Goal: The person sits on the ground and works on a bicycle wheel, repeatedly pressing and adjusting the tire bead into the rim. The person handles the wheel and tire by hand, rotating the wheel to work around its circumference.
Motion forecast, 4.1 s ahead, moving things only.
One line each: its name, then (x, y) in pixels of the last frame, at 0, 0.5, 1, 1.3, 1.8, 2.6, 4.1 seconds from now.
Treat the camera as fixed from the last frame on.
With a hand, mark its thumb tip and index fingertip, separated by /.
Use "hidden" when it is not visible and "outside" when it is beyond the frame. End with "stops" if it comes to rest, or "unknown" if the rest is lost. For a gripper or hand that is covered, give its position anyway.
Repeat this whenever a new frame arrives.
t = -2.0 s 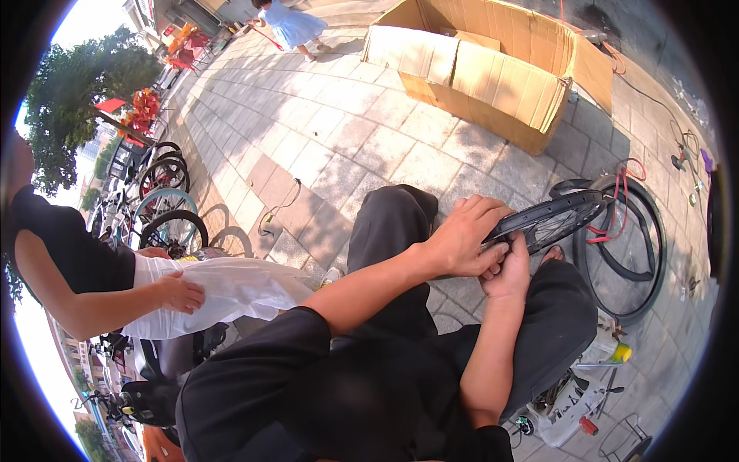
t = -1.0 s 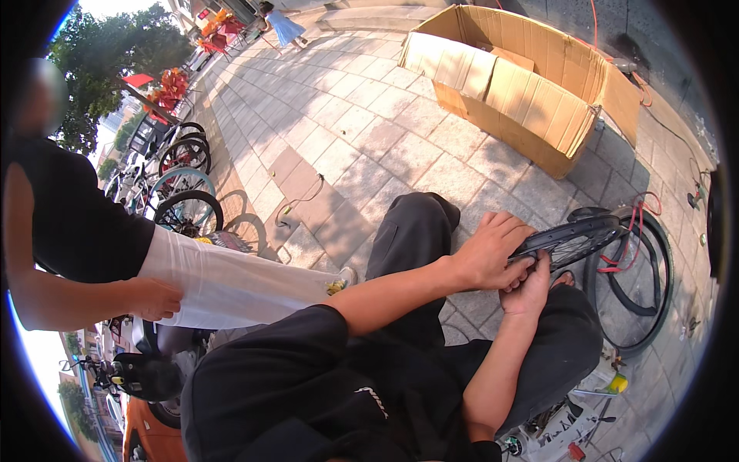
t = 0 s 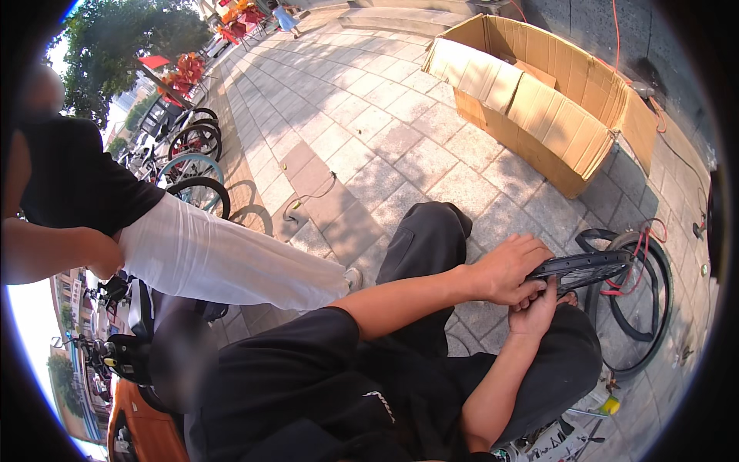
black spoked bicycle wheel: (570, 273) (572, 270) (569, 273) (569, 273) (567, 267) (547, 267) (554, 273)
small round spoke wrench: hidden hidden hidden hidden (557, 268) (535, 239) (546, 262)
left hand: (538, 287)/(551, 261) (545, 279)/(543, 261) (545, 274)/(549, 254) (543, 276)/(552, 255) (547, 264)/(546, 245) (529, 214)/(518, 231) (537, 229)/(520, 238)
right hand: (554, 274)/(541, 280) (556, 276)/(547, 261) (556, 267)/(548, 260) (561, 268)/(549, 278) (567, 268)/(553, 271) (541, 245)/(520, 251) (556, 267)/(539, 268)

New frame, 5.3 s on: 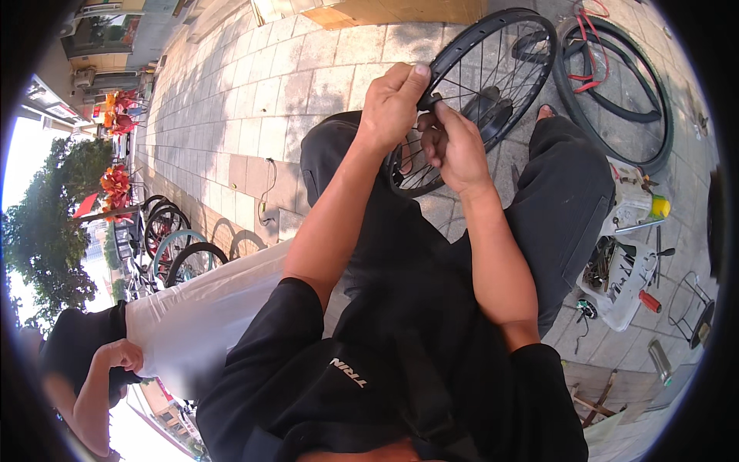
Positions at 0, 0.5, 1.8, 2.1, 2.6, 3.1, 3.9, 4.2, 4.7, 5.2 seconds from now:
black spoked bicycle wheel: (476, 99) (501, 105) (508, 98) (509, 95) (507, 94) (489, 95) (484, 98) (490, 99) stops
left hand: (422, 69)/(426, 95) (475, 116)/(470, 76) (471, 130)/(462, 92) (467, 127)/(458, 94) (478, 118)/(463, 84) (450, 100)/(443, 82) (414, 61)/(423, 74) (417, 61)/(425, 74) (425, 64)/(428, 72) (432, 67)/(436, 74)
right hand: (444, 102)/(424, 118) (475, 96)/(457, 100) (477, 95)/(451, 94) (486, 107)/(463, 101) (493, 105)/(471, 98) (480, 89)/(464, 94) (440, 92)/(430, 119) (433, 97)/(427, 121) (436, 102)/(432, 108) (442, 101)/(441, 113)

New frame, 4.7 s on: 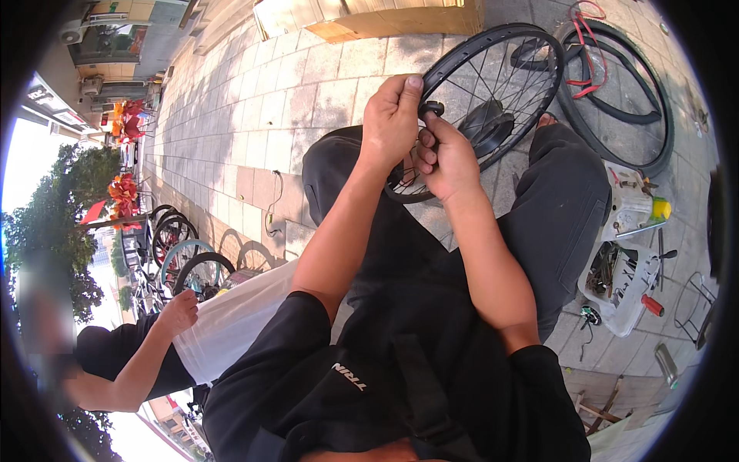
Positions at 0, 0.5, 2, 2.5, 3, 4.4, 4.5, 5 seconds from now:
black spoked bicycle wheel: (483, 106) (480, 107) (503, 104) (509, 99) (491, 110) (504, 118) (509, 113) (496, 112)
left hand: (416, 80)/(420, 88) (422, 82)/(428, 89) (484, 130)/(473, 110) (491, 128)/(480, 107) (475, 118)/(453, 103) (484, 138)/(470, 109) (491, 135)/(478, 106) (462, 95)/(463, 108)
right hand: (430, 115)/(426, 122) (435, 114)/(434, 127) (493, 113)/(493, 136) (509, 100)/(495, 105) (475, 112)/(470, 130) (488, 110)/(473, 121) (496, 109)/(481, 123) (483, 112)/(466, 121)

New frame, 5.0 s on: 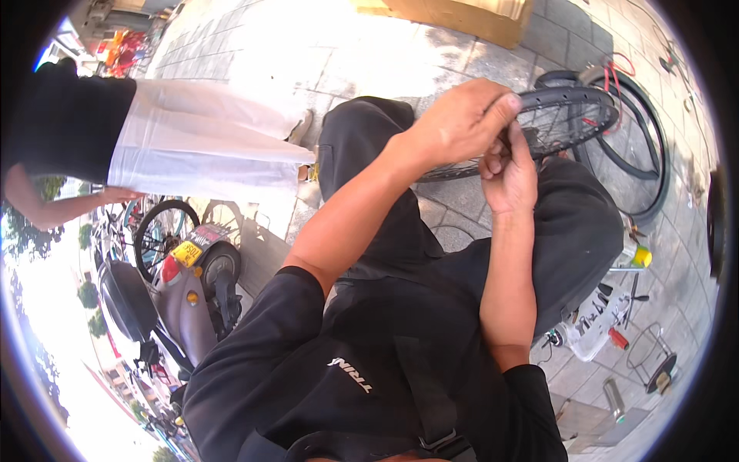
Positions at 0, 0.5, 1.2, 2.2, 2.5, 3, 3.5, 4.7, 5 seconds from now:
small round spoke wrench: hidden (524, 112) (486, 110) (491, 113) hidden hidden hidden hidden hidden
left hand: (517, 104)/(506, 115) (474, 98)/(474, 108) (458, 84)/(461, 99) (486, 118)/(473, 96) (493, 137)/(482, 118) (497, 153)/(496, 116) (515, 150)/(519, 113) (518, 167)/(518, 134) (514, 162)/(513, 132)
right hand: (518, 123)/(499, 127) (529, 113)/(513, 119) (494, 114)/(470, 132) (495, 116)/(478, 122) (507, 132)/(497, 149) (518, 128)/(513, 148) (529, 129)/(519, 152) (527, 140)/(521, 155) (530, 139)/(522, 157)

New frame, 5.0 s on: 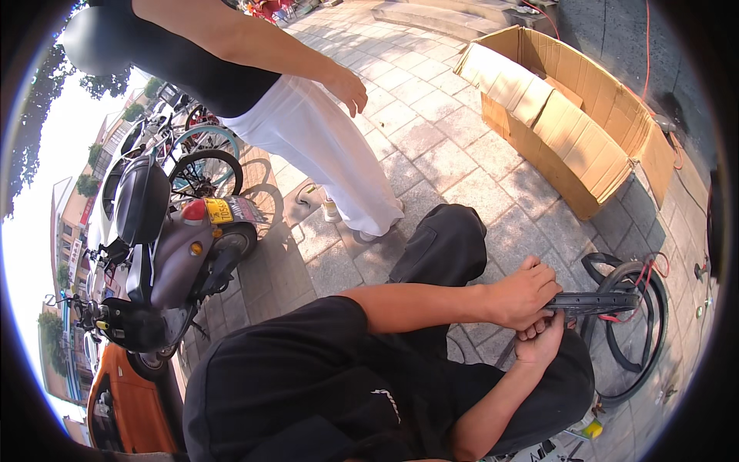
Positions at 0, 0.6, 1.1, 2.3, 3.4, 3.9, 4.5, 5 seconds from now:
left hand: (544, 316)/(555, 295) (557, 312)/(561, 292) (555, 312)/(562, 290) (544, 307)/(557, 281) (547, 296)/(554, 280) (539, 310)/(556, 289) (559, 296)/(551, 279) (535, 284)/(541, 269)
right hand: (561, 304)/(548, 315) (564, 308)/(553, 290) (564, 304)/(560, 287) (558, 291)/(548, 275) (558, 293)/(549, 276) (555, 291)/(546, 276) (561, 297)/(557, 284) (562, 284)/(551, 277)

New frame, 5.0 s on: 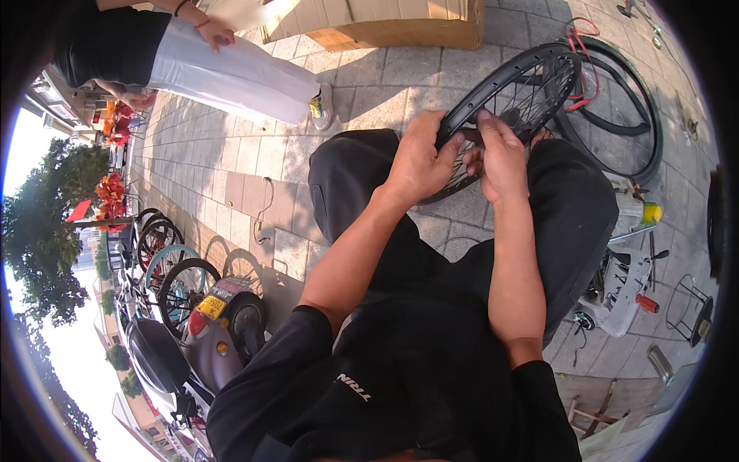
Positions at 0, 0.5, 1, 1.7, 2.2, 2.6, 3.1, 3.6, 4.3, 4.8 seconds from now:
black spoked bicycle wheel: (508, 112) (489, 124) (492, 123) (500, 117) (504, 118) (501, 118) (493, 113) (489, 123) (478, 125) (487, 120)
small round spoke wrench: hidden (481, 106) (458, 107) (472, 110) hidden hidden hidden (475, 104) (441, 111) hidden
left hand: (456, 137)/(449, 120) (433, 120)/(433, 93) (436, 116)/(436, 87) (466, 112)/(454, 94) (478, 132)/(467, 94) (476, 130)/(463, 104) (472, 122)/(455, 101) (434, 85)/(443, 89) (406, 67)/(429, 73) (474, 121)/(461, 80)
right hand: (484, 114)/(471, 117) (487, 108)/(472, 113) (467, 107)/(456, 102) (476, 111)/(470, 104) (488, 108)/(483, 119) (497, 120)/(477, 114) (496, 120)/(477, 110) (484, 108)/(476, 102) (450, 112)/(442, 104) (478, 113)/(462, 103)

